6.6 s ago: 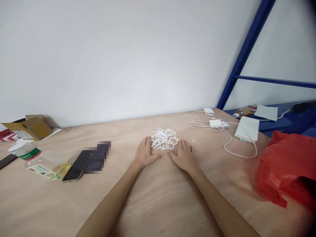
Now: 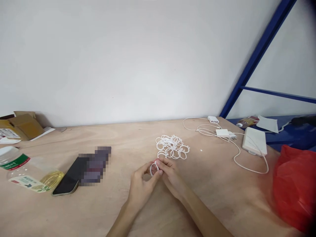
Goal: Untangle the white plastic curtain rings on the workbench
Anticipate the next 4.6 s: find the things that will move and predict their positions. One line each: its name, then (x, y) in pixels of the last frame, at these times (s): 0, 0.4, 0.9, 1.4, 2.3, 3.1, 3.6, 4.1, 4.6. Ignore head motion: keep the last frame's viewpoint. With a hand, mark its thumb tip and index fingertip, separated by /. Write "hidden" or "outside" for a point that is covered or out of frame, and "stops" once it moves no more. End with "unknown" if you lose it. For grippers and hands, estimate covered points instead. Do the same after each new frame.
white plastic curtain ring: (155, 169) (150, 171) (144, 170) (145, 171) (132, 183) stops
white plastic curtain ring: hidden hidden (158, 155) (164, 159) (158, 165) (158, 170) (150, 168) (142, 170) hidden
left hand: (160, 171)/(158, 165) (153, 170)/(152, 169) (149, 166)/(149, 158) (151, 168)/(153, 163) (158, 171)/(159, 173) (160, 174)/(161, 176) (151, 171)/(154, 166) (147, 167)/(148, 166) (156, 169)/(159, 168)
right hand: (157, 161)/(155, 165) (157, 162)/(155, 165) (161, 162)/(156, 160) (173, 156)/(171, 158) (159, 160)/(156, 160) (159, 164)/(159, 170) (160, 161)/(157, 163) (162, 166)/(156, 166) (158, 161)/(156, 158)

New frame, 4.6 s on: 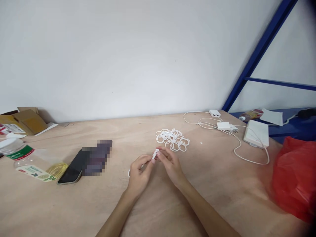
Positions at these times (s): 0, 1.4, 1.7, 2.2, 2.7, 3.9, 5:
white plastic curtain ring: (155, 155) (149, 166) (148, 167) (148, 167) (148, 167) hidden hidden
white plastic curtain ring: hidden (168, 149) (153, 149) (154, 159) (154, 161) (145, 159) hidden
white plastic curtain ring: hidden hidden hidden hidden hidden (168, 147) (152, 156)
left hand: (155, 160)/(159, 159) (150, 167)/(153, 155) (151, 156)/(152, 151) (158, 164)/(157, 153) (159, 164)/(160, 154) (147, 161)/(147, 153) (156, 161)/(151, 149)
right hand: (157, 152)/(155, 150) (166, 152)/(165, 152) (157, 154)/(153, 154) (158, 150)/(154, 150) (155, 154)/(152, 155) (168, 152)/(166, 150) (159, 149)/(154, 150)

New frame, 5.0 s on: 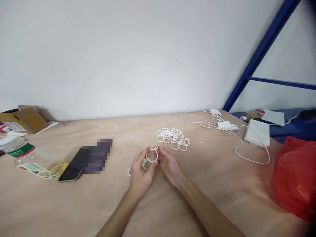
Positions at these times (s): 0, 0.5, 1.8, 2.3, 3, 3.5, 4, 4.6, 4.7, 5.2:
white plastic curtain ring: (152, 155) (155, 157) (146, 161) hidden hidden hidden hidden hidden hidden hidden
white plastic curtain ring: hidden (174, 145) (151, 149) (152, 156) (155, 159) (156, 161) (148, 158) hidden hidden hidden
left hand: (156, 160)/(152, 148) (157, 163)/(154, 151) (152, 156)/(151, 151) (153, 161)/(152, 150) (158, 163)/(156, 151) (158, 164)/(158, 154) (150, 161)/(149, 151) (150, 159)/(151, 151) (151, 160)/(152, 152) (155, 163)/(157, 156)
right hand: (159, 148)/(154, 149) (158, 149)/(156, 149) (157, 152)/(154, 154) (157, 152)/(153, 152) (159, 148)/(156, 151) (158, 149)/(157, 156) (175, 149)/(176, 146) (177, 146)/(176, 150) (177, 144)/(178, 150) (182, 138)/(182, 141)

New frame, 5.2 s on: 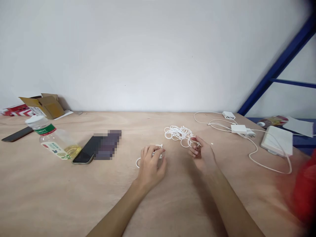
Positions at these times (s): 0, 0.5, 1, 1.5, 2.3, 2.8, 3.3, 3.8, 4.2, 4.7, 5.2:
white plastic curtain ring: (194, 144) (163, 151) (169, 155) (169, 156) (169, 158) (164, 153) (159, 149) hidden hidden hidden hidden
white plastic curtain ring: hidden (185, 143) (185, 143) (185, 143) (185, 143) (186, 143) (186, 142) (161, 145) (164, 149) (169, 154) (169, 154)
left hand: (164, 157)/(166, 150) (159, 149)/(164, 151) (166, 151)/(169, 160) (164, 147)/(177, 158) (164, 150)/(176, 158) unknown
right hand: (193, 135)/(193, 139) (168, 146)/(167, 145) (170, 144)/(166, 146) (171, 144)/(166, 148) (168, 146)/(165, 150) (179, 142)/(178, 142) (181, 142)/(179, 144) (167, 148)/(166, 150) (171, 142)/(167, 143) (172, 143)/(170, 148) (172, 144)/(169, 148)

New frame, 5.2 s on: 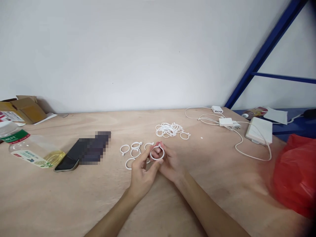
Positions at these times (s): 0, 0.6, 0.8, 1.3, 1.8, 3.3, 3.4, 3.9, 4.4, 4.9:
white plastic curtain ring: (157, 153) (153, 149) (149, 148) (148, 147) hidden hidden hidden hidden hidden hidden
white plastic curtain ring: (184, 136) (184, 136) (186, 136) (183, 137) (147, 145) stops
left hand: (160, 160)/(155, 145) (155, 154)/(152, 144) (149, 154)/(146, 142) (145, 152)/(146, 142) (144, 144)/(146, 142) (145, 146)/(142, 137) (131, 139)/(127, 132) (115, 139)/(109, 132) (103, 139)/(102, 133) (85, 142)/(91, 136)
right hand: (160, 142)/(158, 146) (160, 140)/(158, 142) (177, 140)/(178, 135) (180, 138)/(179, 139) (154, 145)/(151, 150) (154, 143)/(151, 146) stops

